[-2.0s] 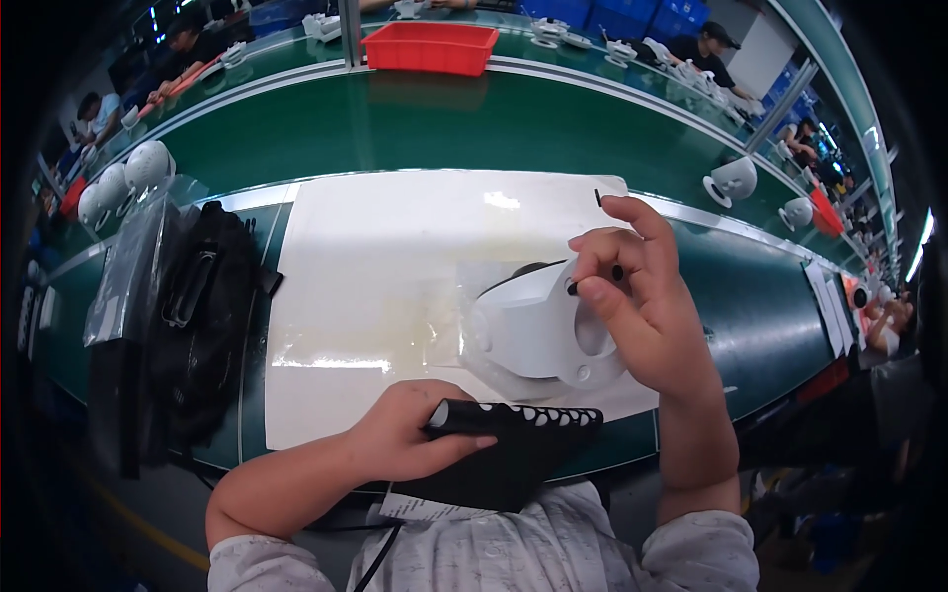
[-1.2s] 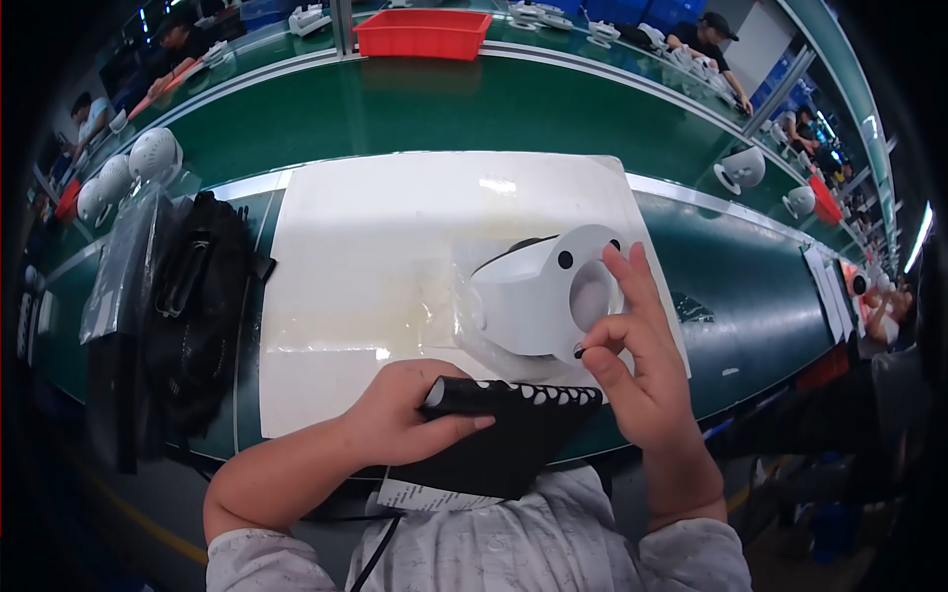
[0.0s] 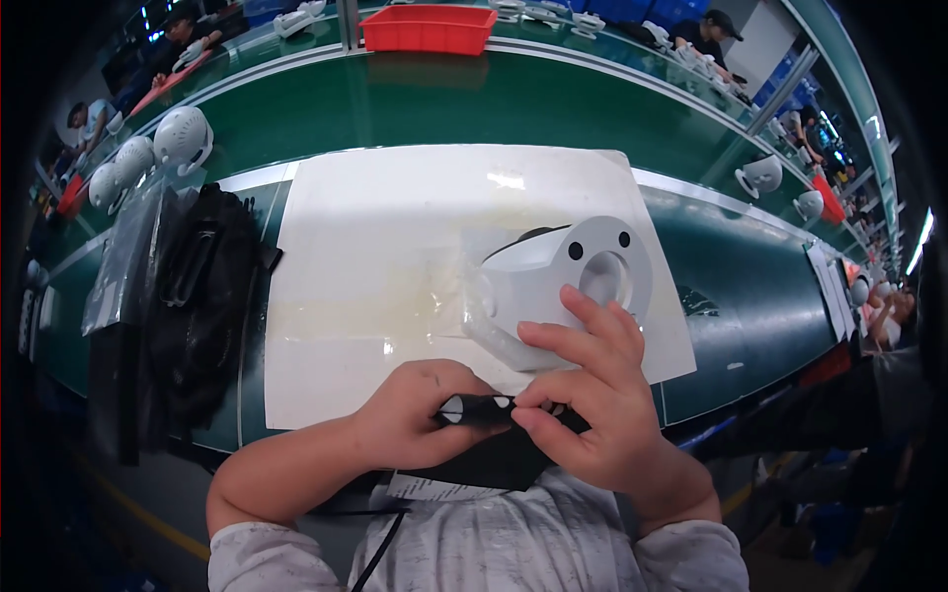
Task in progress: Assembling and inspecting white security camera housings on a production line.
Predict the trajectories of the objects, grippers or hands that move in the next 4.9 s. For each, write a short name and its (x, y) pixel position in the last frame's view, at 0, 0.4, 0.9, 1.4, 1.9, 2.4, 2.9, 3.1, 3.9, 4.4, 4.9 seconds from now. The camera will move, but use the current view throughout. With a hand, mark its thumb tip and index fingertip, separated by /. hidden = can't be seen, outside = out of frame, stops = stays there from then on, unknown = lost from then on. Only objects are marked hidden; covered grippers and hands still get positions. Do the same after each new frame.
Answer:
black sheet of adhesive pads: (489, 444) (502, 432) (508, 429) (511, 426) (494, 410) (485, 403) (471, 399) (476, 393) (482, 395) stops
white camera housing: (560, 287) (560, 287) (560, 287) (567, 281) (569, 105) (705, 142) stops
left hand: (489, 431)/(491, 406) (489, 426)/(478, 411) (487, 424)/(482, 403) (489, 421)/(482, 397) (486, 394)/(485, 366) (459, 378)/(457, 355) (456, 365)/(455, 345) (461, 360)/(458, 343) (468, 366)/(465, 346) stops
right hand: (530, 414)/(536, 406) (568, 404)/(578, 400) (640, 334)/(641, 323) (640, 288)/(623, 274) (558, 147)/(557, 146) (681, 405)/(656, 363) (752, 559)/(732, 545) (777, 549)/(771, 543) (753, 560)/(776, 553) (762, 555)/(785, 548) (773, 549)/(788, 547)

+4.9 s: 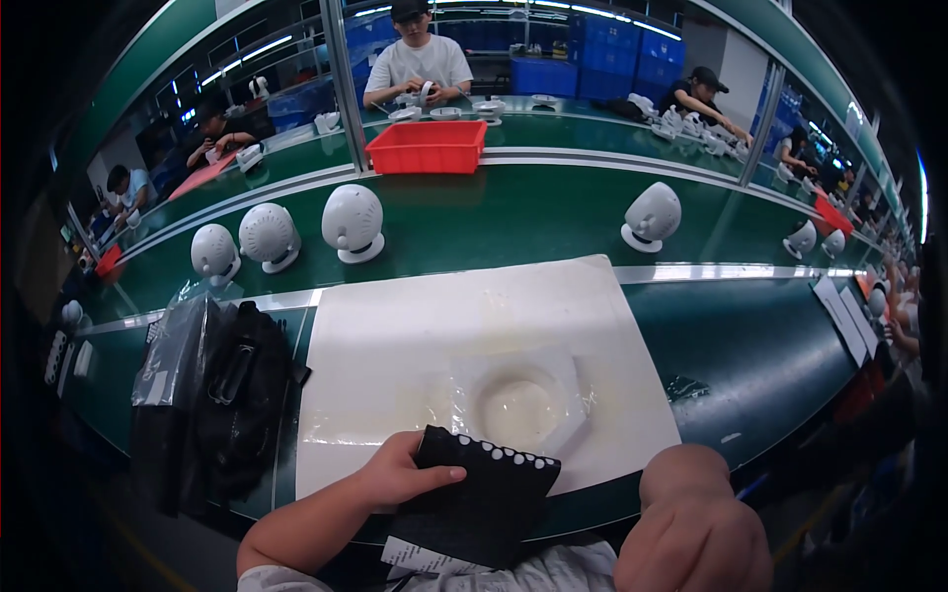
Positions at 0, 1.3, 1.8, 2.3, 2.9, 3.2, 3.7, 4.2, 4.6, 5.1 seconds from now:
black sheet of adhesive pads: (477, 497) (482, 497) (477, 495) (456, 501) (466, 509) (454, 504) (434, 505) (416, 506) (407, 514) (450, 508)
white camera housing: (353, 222) (353, 222) (353, 222) (440, 205) (509, 400) stops
left hand: (457, 476)/(461, 455) (465, 478)/(466, 457) (469, 479)/(471, 460) (455, 480)/(462, 454) (442, 507)/(435, 488) (439, 494)/(427, 488) (437, 498)/(435, 487) (426, 497)/(426, 484) (421, 506)/(432, 487) (441, 498)/(438, 487)
right hand: outside outside (478, 358)/(468, 336) (435, 252)/(442, 236) (554, 368)/(547, 362) (513, 469)/(514, 447) (458, 491)/(453, 484) (430, 497)/(416, 485) (425, 499)/(402, 442) (543, 350)/(583, 267)

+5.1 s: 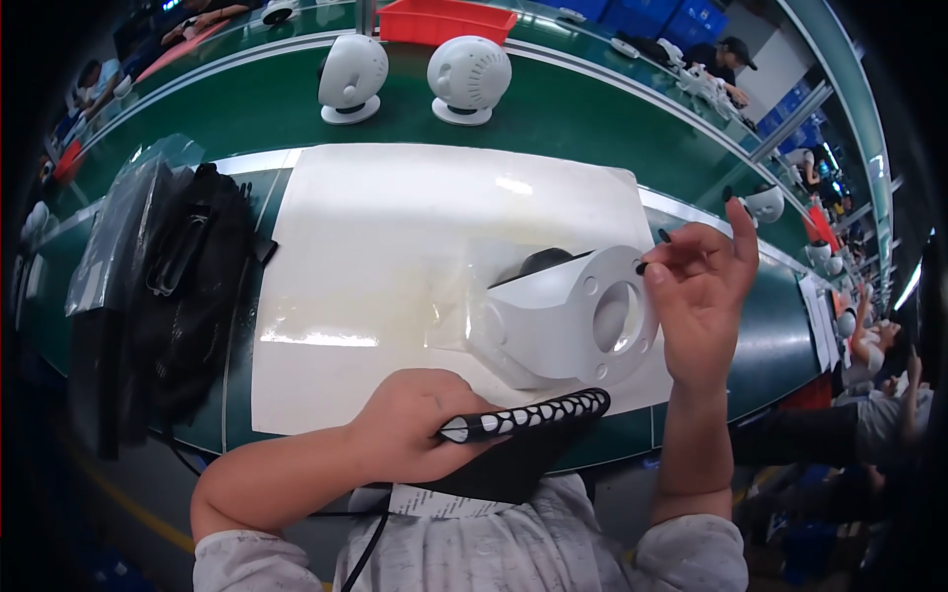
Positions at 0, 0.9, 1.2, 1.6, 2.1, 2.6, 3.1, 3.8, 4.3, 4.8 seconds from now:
black sheet of adhesive pads: (507, 451) (513, 447) (514, 449) (510, 446) (515, 444) (522, 444) (525, 445) (516, 445) (511, 442) (492, 436)
white camera housing: (572, 314) (572, 314) (572, 314) (572, 314) (572, 314) (572, 314) (572, 314) (572, 314) (661, 238) (704, 172)
left hand: (490, 437)/(493, 424) (493, 432)/(483, 421) (495, 434)/(489, 424) (492, 439)/(494, 415) (494, 430)/(489, 417) (488, 430)/(469, 426) (491, 431)/(470, 430) (500, 434)/(477, 427) (484, 434)/(451, 427) (459, 451)/(443, 428)
right hand: (655, 269)/(726, 197) (636, 298)/(680, 207) (620, 294)/(631, 207) (646, 330)/(649, 306) (655, 355)/(652, 346) (618, 424)/(633, 393) (606, 426)/(625, 422) (617, 400)/(636, 368) (699, 245)/(698, 235) (672, 188)/(674, 191)

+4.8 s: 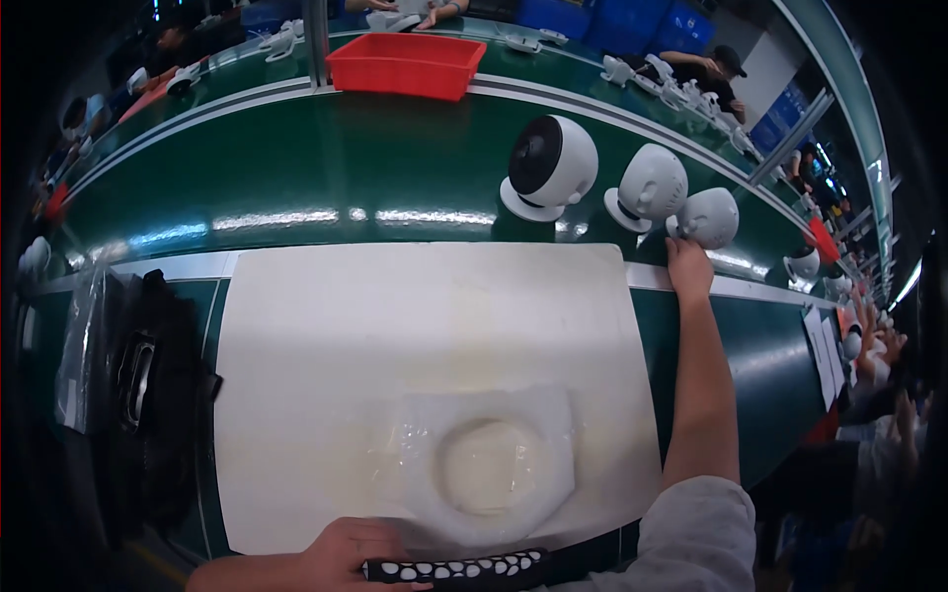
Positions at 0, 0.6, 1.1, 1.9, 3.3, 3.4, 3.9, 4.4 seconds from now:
black sheet of adhesive pads: (456, 573) (448, 565) (427, 559) (408, 542) (358, 515) (357, 515) (342, 519) (339, 520)
white camera housing: (707, 219) (707, 259) stops
white camera housing: (649, 186) (663, 246) (471, 475) (374, 406) stops
white camera housing: (550, 167) (550, 167) (550, 167) (578, 193) (546, 276) stops
left hand: (425, 584)/(406, 569) (406, 566)/(387, 555) (391, 559)/(367, 552) (374, 540)/(356, 529) (339, 503)/(329, 485) (337, 501)/(326, 486) (335, 502)/(318, 496) (333, 505)/(321, 496)
right hand: (670, 240)/(673, 242) (678, 237)/(683, 232) (543, 409)/(522, 417) (559, 248)/(547, 236) (440, 514)/(463, 482) (445, 512)/(464, 484) (393, 509)/(398, 489) (402, 511)/(400, 483)

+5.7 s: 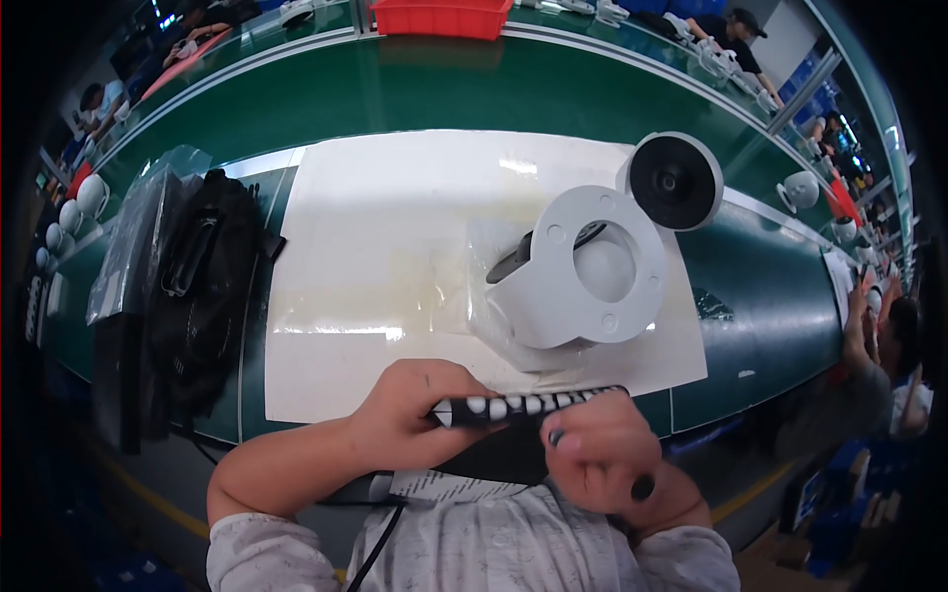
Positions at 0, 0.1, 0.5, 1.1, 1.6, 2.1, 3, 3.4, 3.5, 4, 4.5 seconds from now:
black sheet of adhesive pads: (504, 438) (513, 428) (522, 428) (527, 424) (524, 427) (525, 430) (505, 436) (516, 428) (515, 429) (502, 424) (494, 423)
left hand: (488, 424)/(479, 417) (490, 419)/(479, 413) (489, 423)/(476, 414) (494, 428)/(483, 415) (495, 429)/(490, 406) (497, 429)/(488, 415) (489, 422)/(482, 413) (490, 420)/(468, 414) (490, 420)/(468, 414) (479, 418)/(472, 405) (468, 416)/(466, 404)
right hand: (544, 440)/(570, 454) (575, 440)/(599, 431) (625, 225)/(667, 111) (626, 242)/(643, 127) (594, 257)/(577, 155) (635, 317)/(640, 303) (554, 417)/(560, 394) (634, 332)/(640, 325) (660, 297)/(663, 292) (658, 309)/(662, 302) (649, 313)/(648, 307)

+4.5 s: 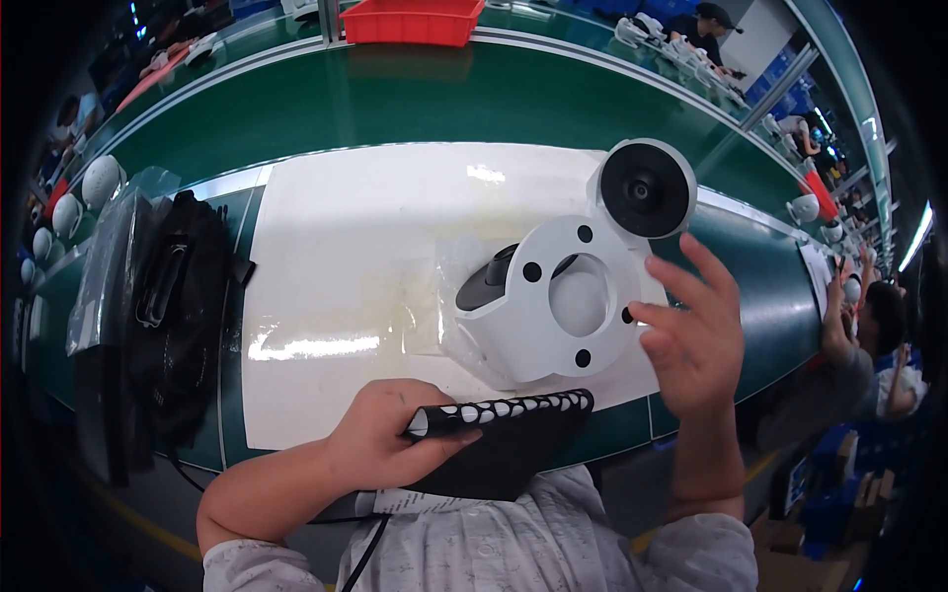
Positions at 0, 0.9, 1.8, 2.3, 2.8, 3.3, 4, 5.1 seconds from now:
black sheet of adhesive pads: (492, 444) (536, 450) (524, 458) (530, 464) (515, 463) (502, 469) (497, 463) (508, 456)
white camera housing: (551, 300) (518, 67) (607, 85) stops
white camera housing: (646, 188) (646, 188) (693, 187) (648, 336) (579, 329) stops
left hand: (464, 439)/(461, 427) (506, 455)/(498, 443) (499, 455)/(490, 440) (506, 457)/(491, 448) (505, 451)/(489, 444) (492, 456)/(488, 444) (501, 454)/(467, 452) (490, 451)/(459, 448)
right hand: (646, 324)/(643, 317) (500, 121)/(506, 116) (647, 249)/(661, 227) (663, 303)/(660, 245) (598, 414)/(614, 379) (537, 460)/(543, 461) (537, 459)/(560, 462) (658, 280)/(713, 194)

